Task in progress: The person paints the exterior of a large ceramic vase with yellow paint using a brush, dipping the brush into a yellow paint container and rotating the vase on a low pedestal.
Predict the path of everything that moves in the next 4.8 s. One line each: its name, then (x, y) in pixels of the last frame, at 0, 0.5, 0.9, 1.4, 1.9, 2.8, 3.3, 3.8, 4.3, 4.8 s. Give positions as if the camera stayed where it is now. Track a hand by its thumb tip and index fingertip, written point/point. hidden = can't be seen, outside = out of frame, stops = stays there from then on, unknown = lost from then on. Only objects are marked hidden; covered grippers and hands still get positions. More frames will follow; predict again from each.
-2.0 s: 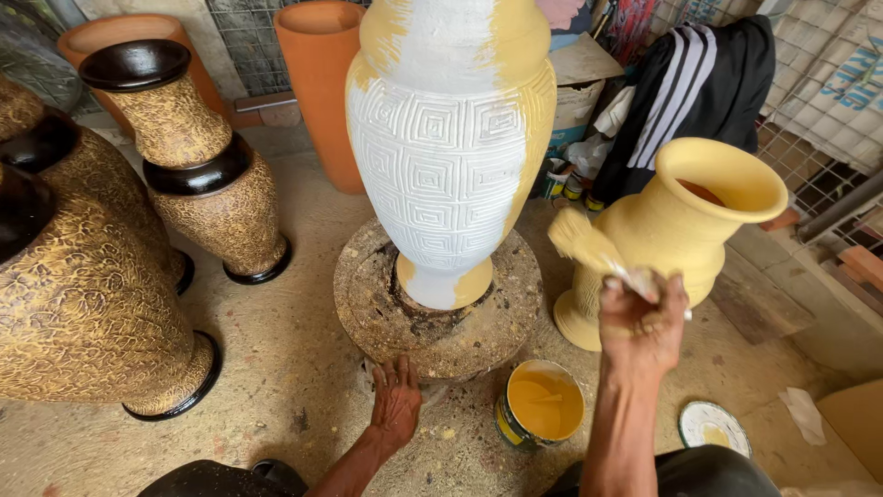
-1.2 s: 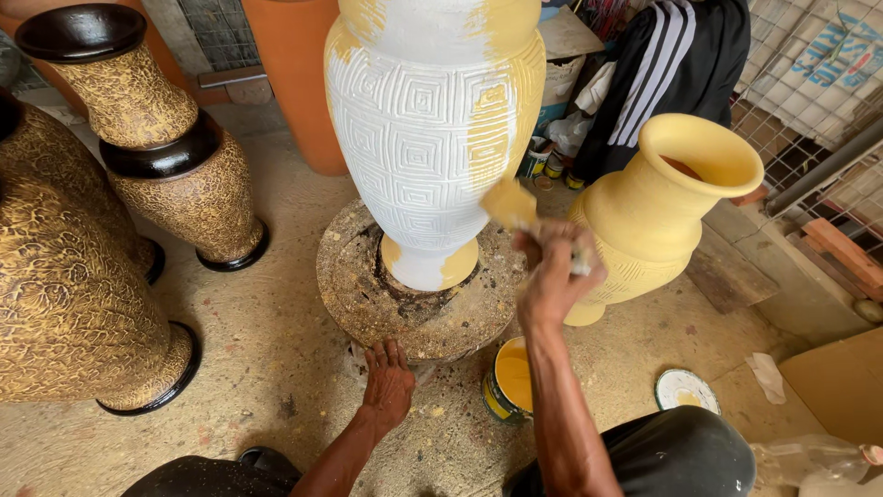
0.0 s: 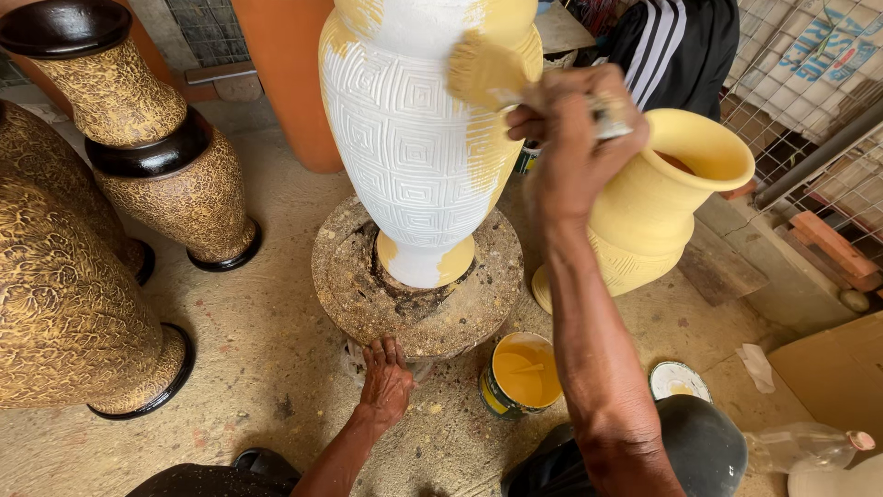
wide paintbrush: (527, 94) (576, 163) (566, 161) (464, 102) (495, 92) (569, 141) (581, 117) (501, 71) (514, 62) (484, 157)
right hand: (566, 84)/(553, 96) (603, 156)/(589, 164) (583, 157)/(571, 165) (481, 96)/(482, 113) (520, 68)/(520, 97) (584, 142)/(576, 148) (599, 114)/(593, 118) (533, 75)/(521, 73) (515, 80)/(507, 72) (492, 184)/(514, 193)

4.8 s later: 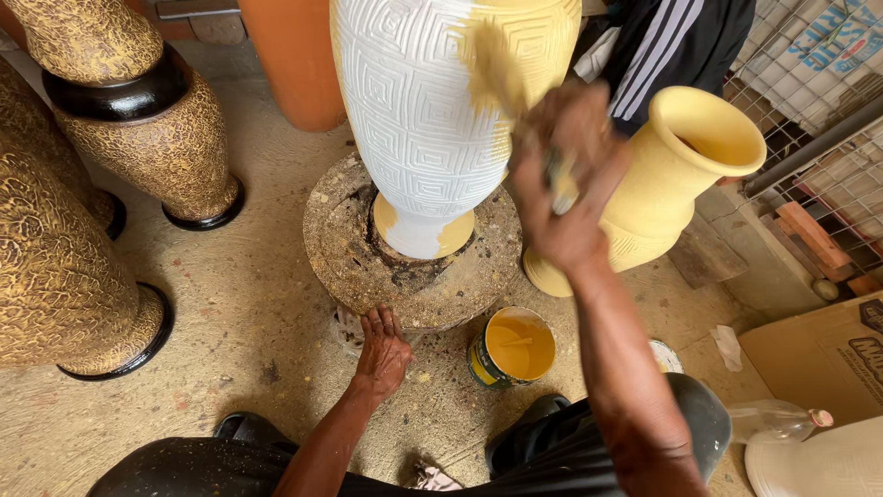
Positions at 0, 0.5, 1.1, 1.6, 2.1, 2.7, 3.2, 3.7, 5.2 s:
wide paintbrush: (521, 116) (547, 134) (510, 194) (504, 191) (577, 190) (511, 209) (498, 243) (518, 217) (514, 219)
left hand: (412, 356)/(387, 314) (410, 352)/(395, 312) (408, 352)/(395, 311) (415, 356)/(389, 310) (416, 359)/(395, 311) (428, 361)/(400, 316) (420, 358)/(397, 325) (331, 383)/(305, 348) (565, 491)/(572, 465)
right hand: (529, 148)/(551, 160) (555, 155)/(552, 158) (532, 196)/(531, 193) (516, 209)/(518, 201) (592, 193)/(588, 192) (517, 221)/(516, 217) (504, 247)/(502, 248) (534, 228)/(526, 217) (530, 228)/(525, 222)

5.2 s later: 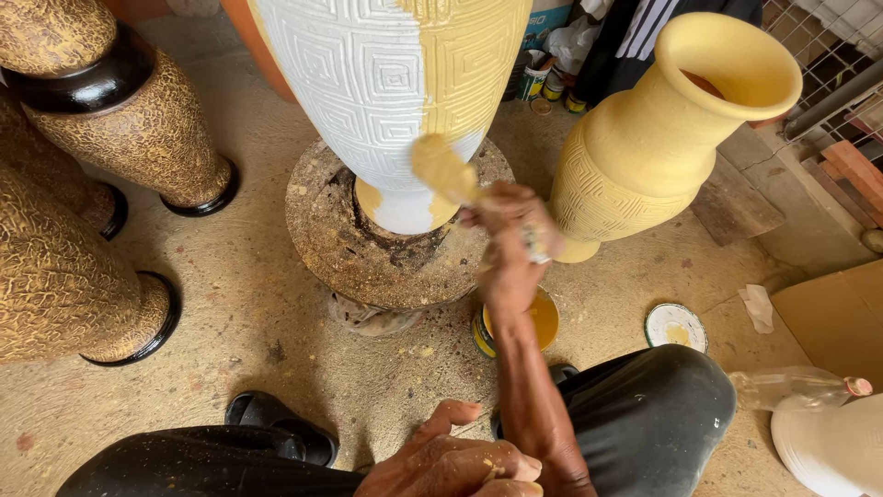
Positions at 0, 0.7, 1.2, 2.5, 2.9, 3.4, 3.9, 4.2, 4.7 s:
wide paintbrush: (480, 199) (492, 198) (519, 179) (511, 193) (489, 204) (521, 194) (524, 191) (473, 224) (479, 214)
left hand: outside/(525, 477) (492, 493)/(494, 468) (362, 387)/(347, 344) (320, 346)/(310, 335) stops
right hand: (498, 209)/(493, 202) (499, 215)/(497, 207) (515, 204)/(518, 196) (522, 207)/(521, 200) (507, 219)/(507, 210) (538, 198)/(539, 195) (532, 209)/(534, 206) (492, 238)/(492, 228) (495, 228)/(494, 220)

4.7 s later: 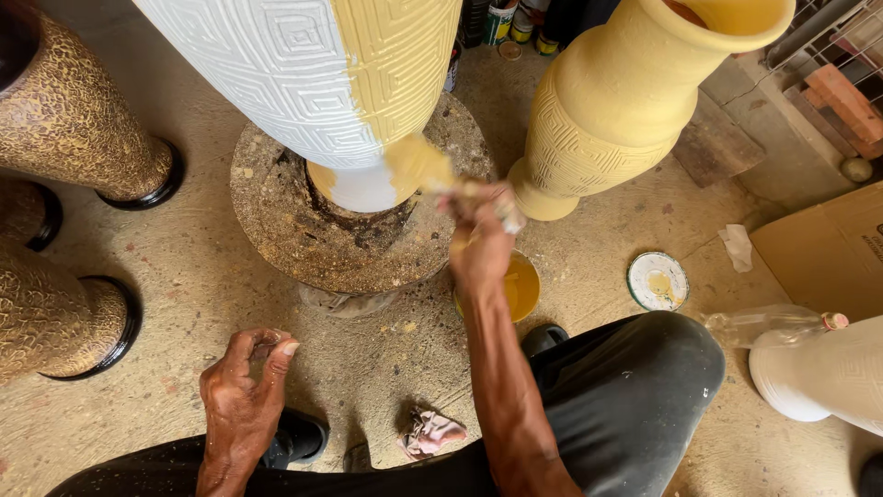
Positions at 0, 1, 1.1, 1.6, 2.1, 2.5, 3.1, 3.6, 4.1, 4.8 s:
wide paintbrush: (454, 186) (478, 185) (495, 159) (492, 158) (491, 174) (447, 195) (481, 183) (457, 195) (554, 193) (496, 284)
left hand: (291, 347)/(280, 340) (296, 345)/(286, 341) (296, 346)/(286, 342) (298, 345)/(284, 339) (295, 348)/(282, 342) (302, 344)/(289, 337) (304, 348)/(292, 342) (308, 347)/(292, 339) (313, 346)/(296, 339) (332, 348)/(310, 336)
right hand: (473, 202)/(472, 193) (501, 190)/(500, 194) (509, 179)/(509, 183) (503, 168)/(502, 165) (503, 181)/(499, 178) (457, 198)/(458, 197) (491, 188)/(491, 186) (475, 207)/(476, 203) (586, 207)/(577, 205) (494, 282)/(493, 283)

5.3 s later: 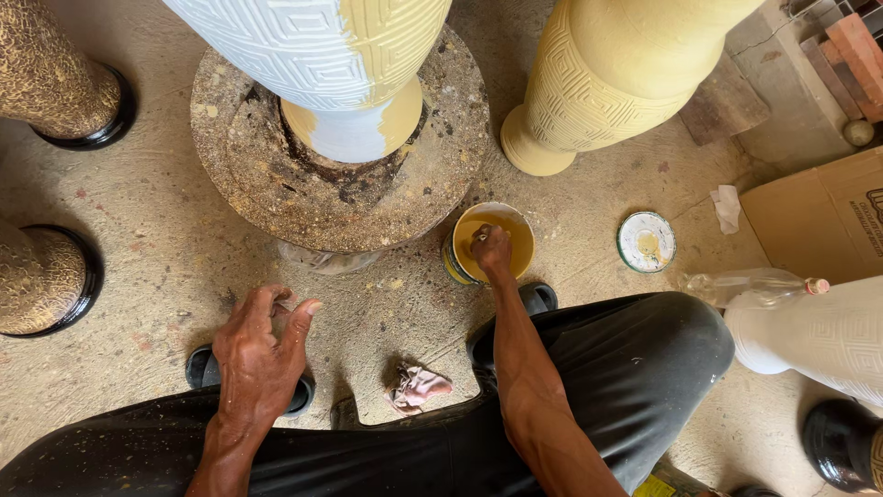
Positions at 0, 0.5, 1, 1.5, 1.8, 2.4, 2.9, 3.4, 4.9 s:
wide paintbrush: (477, 240) (492, 234) (499, 241) (530, 234) (541, 201) (577, 111) outside hidden hidden
left hand: (317, 309)/(291, 294) (351, 298)/(322, 251) (347, 305)/(327, 253) (345, 309)/(328, 257) (347, 310)/(331, 260) (357, 306)/(345, 257) (377, 306)/(355, 253) (363, 312)/(339, 256) (88, 318)/(24, 281)
right hand: (472, 235)/(479, 230) (497, 219)/(497, 225) (509, 217)/(509, 231) (577, 231)/(555, 237) (585, 217)/(562, 210) (655, 144)/(640, 181) outside unknown

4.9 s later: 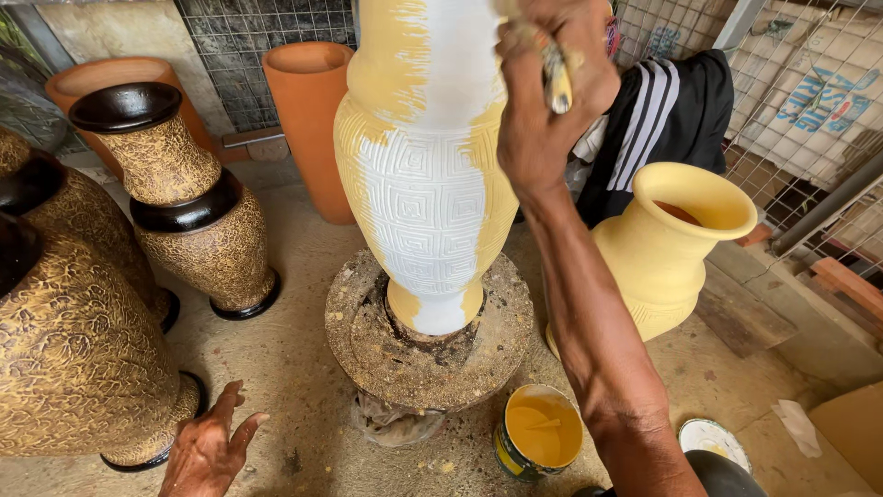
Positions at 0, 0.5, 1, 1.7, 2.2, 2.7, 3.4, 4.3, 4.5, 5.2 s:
wide paintbrush: (531, 39) (599, 39) (570, 74) (487, 103) (535, 89) (595, 76) (594, 139) (503, 167) (577, 146) (551, 160)
left hand: (260, 414)/(233, 384) (252, 422)/(228, 392) (254, 419)/(230, 395) (249, 413)/(233, 397) (247, 415)/(225, 401) (245, 418)/(220, 400) (247, 415)/(223, 398) (249, 418)/(228, 399) (252, 416)/(236, 401) (370, 435)/(394, 398)
right hand: (537, 33)/(532, 39) (609, 5)/(621, 13) (565, 68)/(567, 54) (489, 128)/(490, 127) (539, 94)/(535, 87) (621, 72)/(609, 79) (597, 143)/(587, 145) (522, 174)/(515, 176) (580, 156)/(570, 160) (577, 163)/(563, 173)

